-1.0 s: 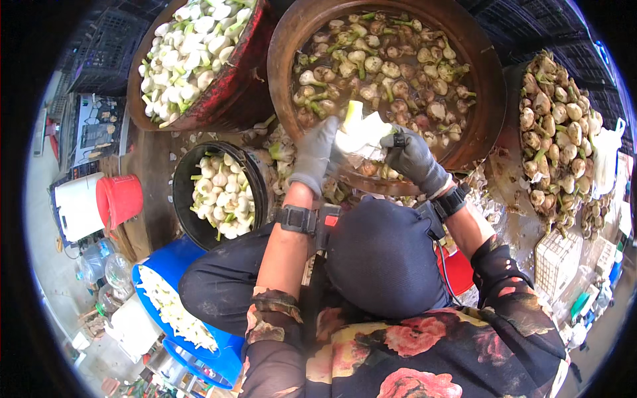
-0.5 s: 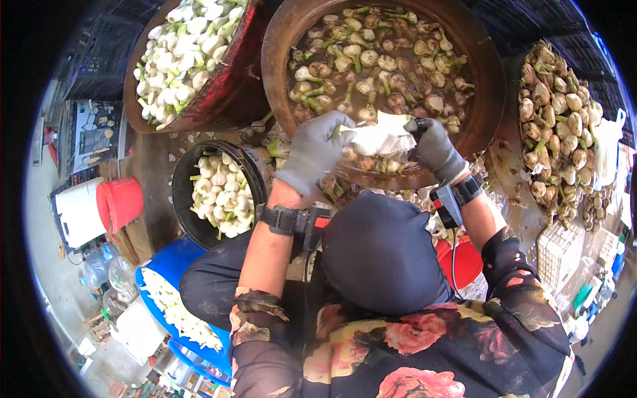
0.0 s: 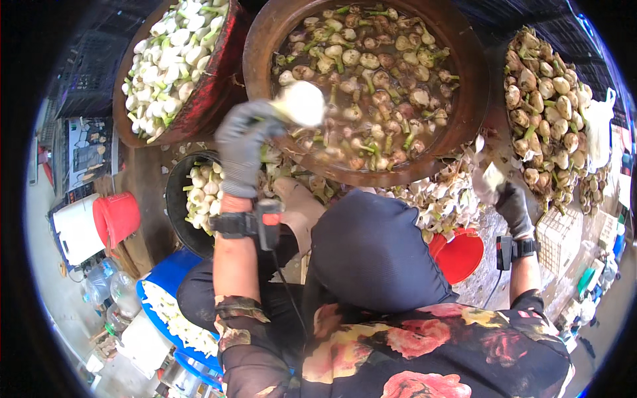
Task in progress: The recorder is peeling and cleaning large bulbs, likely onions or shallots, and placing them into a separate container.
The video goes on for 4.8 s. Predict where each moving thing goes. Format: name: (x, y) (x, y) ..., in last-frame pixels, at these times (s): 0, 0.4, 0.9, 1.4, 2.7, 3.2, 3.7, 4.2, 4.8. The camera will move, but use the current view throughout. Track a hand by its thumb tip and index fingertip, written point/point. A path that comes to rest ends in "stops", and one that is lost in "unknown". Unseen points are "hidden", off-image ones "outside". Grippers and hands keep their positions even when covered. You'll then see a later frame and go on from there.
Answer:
garlic bulb with green stem: hidden hidden (346, 120) (333, 131) (334, 134) (319, 134) (336, 144) (275, 112) hidden
strip of garlic skin: hidden hidden hidden hidden (356, 115) (452, 195) hidden hidden hidden
left hand: (268, 119)/(267, 112) (218, 103)/(224, 94) (316, 122)/(302, 106) (345, 147)/(325, 116) (314, 125)/(311, 124) (295, 131)/(303, 122) (331, 140)/(327, 133) (238, 120)/(247, 108) (254, 125)/(269, 115)
right hand: (487, 190)/(490, 186) (381, 107)/(381, 105) (360, 114)/(361, 112) (349, 131)/(348, 134) (358, 135)/(355, 130) (459, 200)/(457, 192) (350, 140)/(349, 132) (398, 134)/(401, 129) (358, 120)/(359, 108)

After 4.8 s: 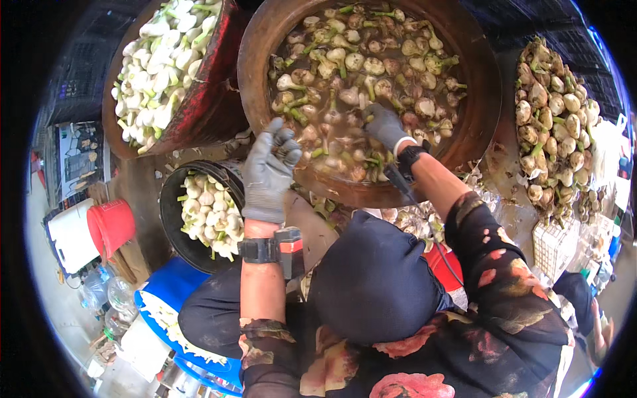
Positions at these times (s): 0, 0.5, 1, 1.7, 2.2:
garlic bulb with green stem: hidden (359, 141) (350, 150) (336, 144) (356, 151)
small black-handled knife: hidden (380, 139) (375, 148) (384, 146) (407, 140)
left hand: (260, 135)/(277, 123) (369, 166)/(348, 121) (362, 161)/(346, 133) (316, 127)/(338, 136) (346, 140)/(339, 142)
right hand: (369, 125)/(370, 112) (362, 131)/(364, 131) (367, 157)/(367, 153) (368, 158)/(362, 150) (396, 147)/(388, 146)

